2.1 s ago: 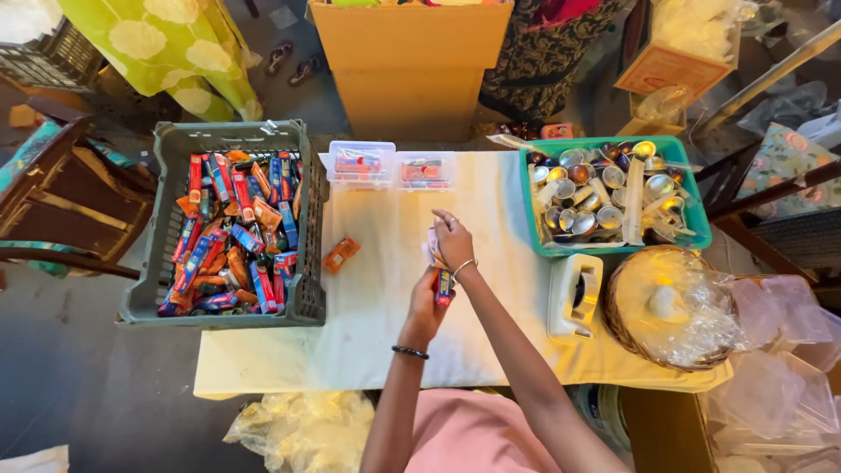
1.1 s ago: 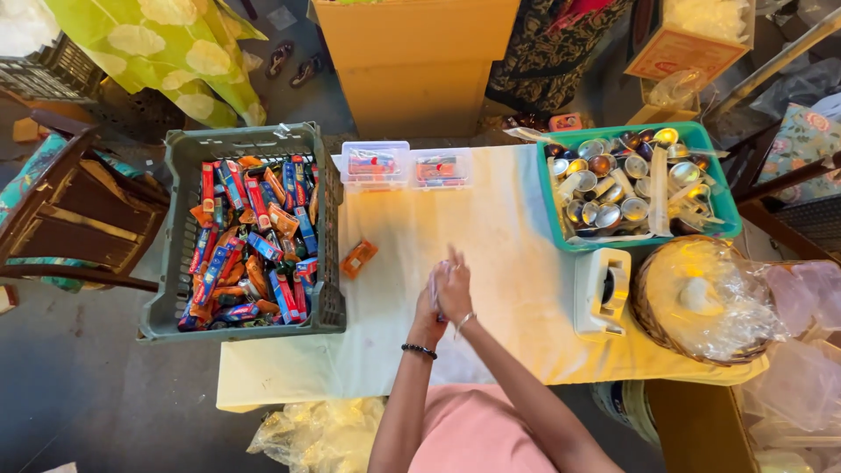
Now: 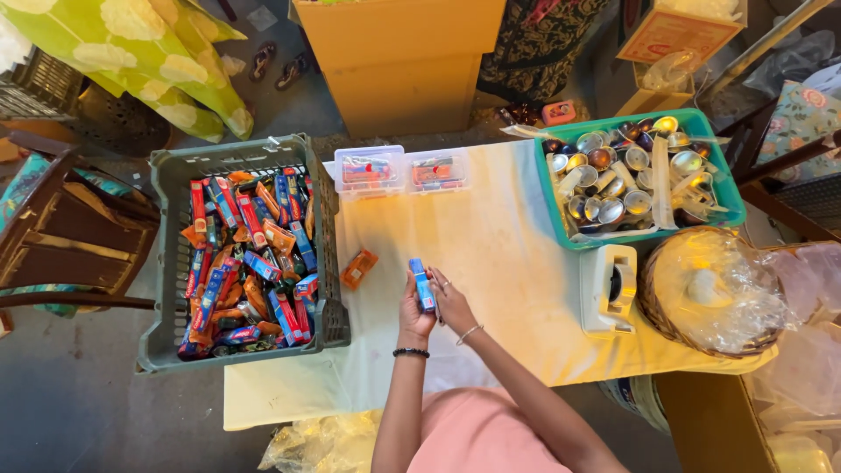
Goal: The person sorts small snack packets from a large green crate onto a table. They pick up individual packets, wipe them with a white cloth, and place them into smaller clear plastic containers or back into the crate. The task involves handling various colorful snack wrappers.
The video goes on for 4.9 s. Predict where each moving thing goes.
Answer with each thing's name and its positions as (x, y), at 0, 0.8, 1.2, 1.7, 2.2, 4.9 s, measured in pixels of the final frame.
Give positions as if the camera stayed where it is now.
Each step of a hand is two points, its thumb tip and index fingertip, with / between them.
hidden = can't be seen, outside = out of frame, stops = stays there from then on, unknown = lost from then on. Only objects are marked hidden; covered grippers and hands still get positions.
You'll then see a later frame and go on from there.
red and blue rectangular packet: (422, 285) (434, 273) (447, 294) (426, 274) (434, 269) (479, 321)
small stained white cloth: (438, 307) (426, 293) (444, 261) (429, 294) (433, 288) (483, 306)
left hand: (407, 272)/(420, 268) (429, 270)/(443, 256) (442, 279)/(455, 264) (419, 273)/(429, 258) (429, 269)/(443, 264) unknown
right hand: (430, 281)/(431, 267) (431, 283)/(442, 254) (442, 246)/(452, 222) (433, 283)/(438, 262) (439, 271)/(449, 253) (475, 301)/(478, 293)

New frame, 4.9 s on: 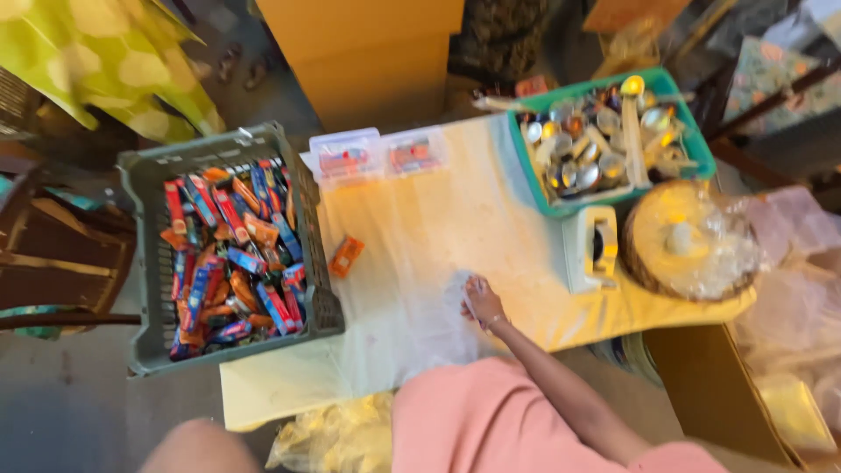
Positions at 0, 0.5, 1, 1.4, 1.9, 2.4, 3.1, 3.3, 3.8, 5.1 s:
red and blue rectangular packet: (470, 302) (456, 255) (448, 262) (447, 265) (447, 254) (437, 252) (443, 283) (446, 279) (437, 282) (450, 280)
small stained white cloth: (473, 288) (461, 248) (456, 241) (455, 242) (447, 257) (433, 270) (446, 272) (457, 272) (446, 277) (434, 289)
right hand: (464, 283)/(467, 276) (464, 230)/(449, 239) (450, 238)/(446, 240) (450, 237)/(443, 248) (448, 249)/(443, 258) (441, 282)/(433, 261) (450, 282)/(443, 272) (463, 285)/(453, 273) (450, 290)/(439, 271) (432, 279)/(438, 286)

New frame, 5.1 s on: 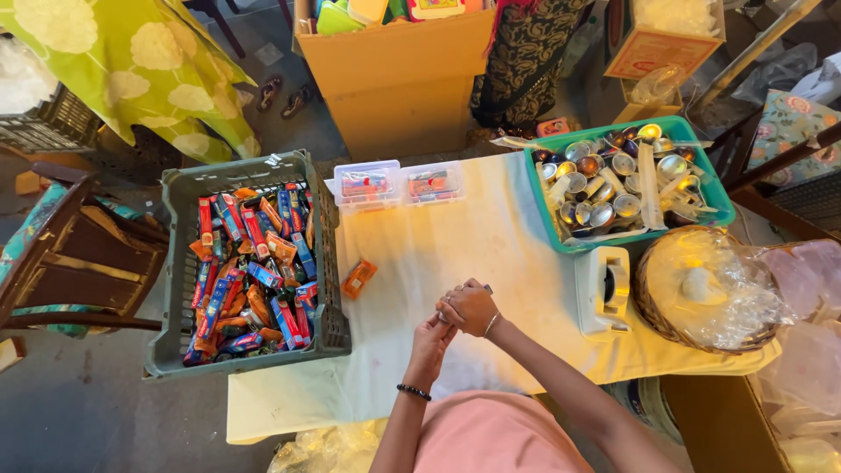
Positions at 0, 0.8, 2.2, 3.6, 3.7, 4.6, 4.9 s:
red and blue rectangular packet: (460, 305) (453, 304) (456, 311) (425, 306) (424, 306) (442, 304) (446, 303)
small stained white cloth: (444, 313) (471, 303) hidden hidden hidden (452, 322) (441, 288)
left hand: (448, 313)/(454, 307) (446, 308)/(442, 296) (480, 345)/(455, 293) (445, 312)/(407, 288) (443, 312)/(397, 289) (474, 338)/(430, 297) (476, 332)/(429, 288)
right hand: (442, 303)/(448, 311) (465, 284)/(468, 309) (463, 288)/(445, 305) (437, 300)/(441, 311) (444, 305)/(447, 313) (434, 307)/(430, 298) (438, 298)/(439, 273)

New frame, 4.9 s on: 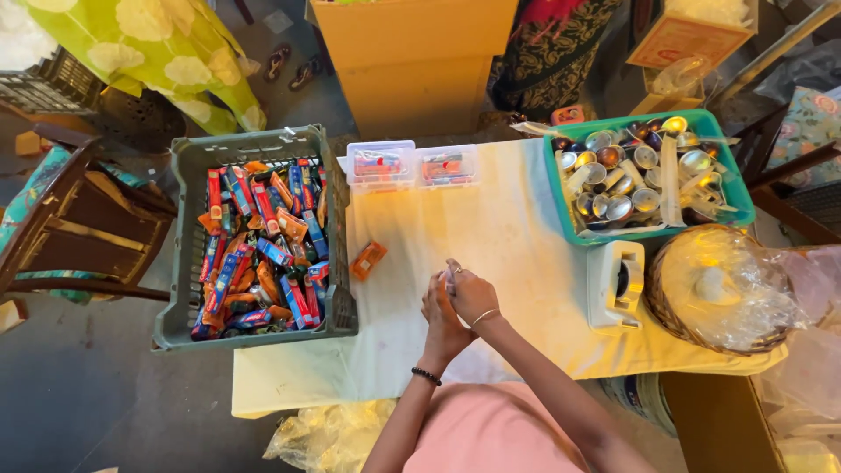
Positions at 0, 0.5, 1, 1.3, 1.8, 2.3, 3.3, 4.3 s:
red and blue rectangular packet: (458, 291) (464, 289) (459, 284) (458, 288) (447, 292) (435, 290) (457, 271) (463, 285)
small stained white cloth: (452, 276) (476, 313) (460, 278) (463, 302) (463, 304) (466, 279) (494, 310) (487, 278)
left hand: (486, 321)/(442, 275) (488, 331)/(445, 275) (488, 325)/(443, 272) (485, 328)/(444, 274) (475, 319)/(426, 276) (463, 312)/(406, 274) (464, 287)/(458, 270) (449, 324)/(454, 295)
right hand: (449, 286)/(450, 260) (453, 293)/(457, 297) (454, 289)/(465, 282) (450, 293)/(453, 289) (446, 308)/(458, 309) (490, 273)/(478, 279) (490, 313)/(492, 304) (482, 275)/(482, 274)

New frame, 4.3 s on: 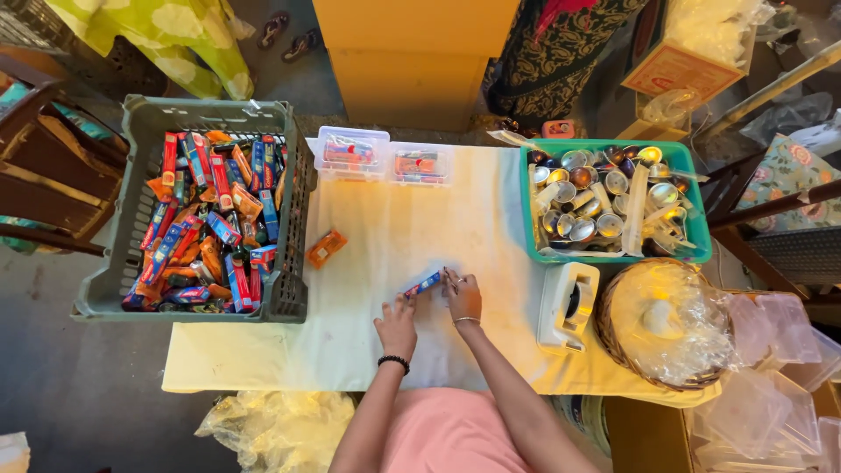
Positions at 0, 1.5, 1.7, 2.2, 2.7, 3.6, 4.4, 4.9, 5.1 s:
small stained white cloth: (448, 280) (427, 296) (433, 291) (446, 292) (426, 295) (416, 304) (464, 283) (444, 279) (446, 281)
left hand: (403, 321)/(412, 292) (408, 317)/(418, 293) (407, 319)/(416, 293) (411, 323)/(417, 298) (411, 322)/(416, 300) (411, 306)/(408, 294) (418, 307)/(409, 292) (411, 301)/(410, 293) (416, 308)/(414, 302)
right hand: (443, 276)/(444, 275) (434, 297)/(434, 280) (437, 299)/(429, 280) (441, 307)/(443, 280) (421, 304)/(421, 286) (417, 318)/(412, 292) (461, 295)/(461, 280) (446, 292)/(432, 274) (453, 295)/(440, 272)

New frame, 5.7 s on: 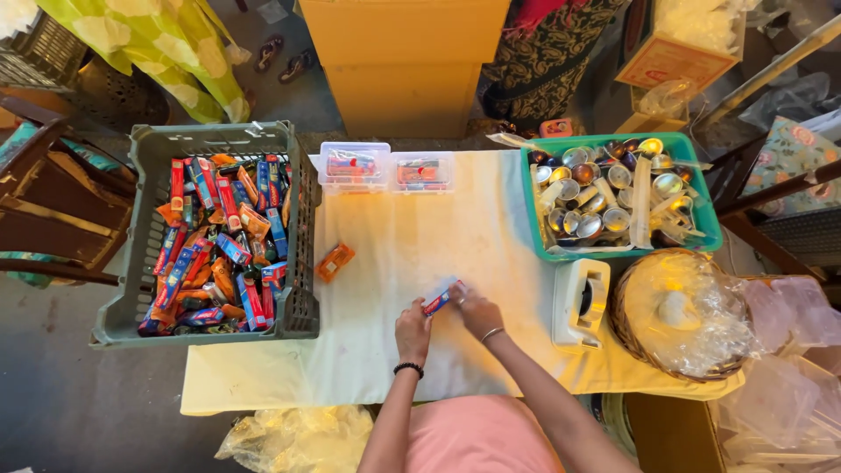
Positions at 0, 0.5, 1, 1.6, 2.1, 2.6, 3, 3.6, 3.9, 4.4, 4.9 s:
red and blue rectangular packet: (443, 298) (438, 294) (442, 293) (441, 301) (441, 300) (444, 293) (442, 298) (447, 314) (457, 330) (430, 315) (437, 319)
small stained white cloth: (459, 294) (461, 288) (440, 313) (461, 290) (461, 292) (451, 299) (458, 287) (470, 302) (459, 297) (444, 321) (456, 311)
left hand: (431, 319)/(424, 299) (436, 319)/(422, 301) (432, 315)/(425, 306) (432, 316)/(424, 305) (431, 311)/(424, 307) (433, 310)/(424, 301) (433, 312)/(431, 300) (436, 284)/(444, 274) (458, 294)/(468, 289) (408, 302)/(423, 299) (425, 300)/(424, 303)
right hand: (459, 305)/(445, 286) (461, 297)/(455, 275) (449, 319)/(437, 299) (461, 300)/(455, 282) (463, 302)/(453, 281) (455, 310)/(444, 288) (459, 298)/(451, 280) (477, 287)/(468, 272) (464, 286)/(457, 288) (442, 311)/(441, 310) (460, 287)/(452, 304)

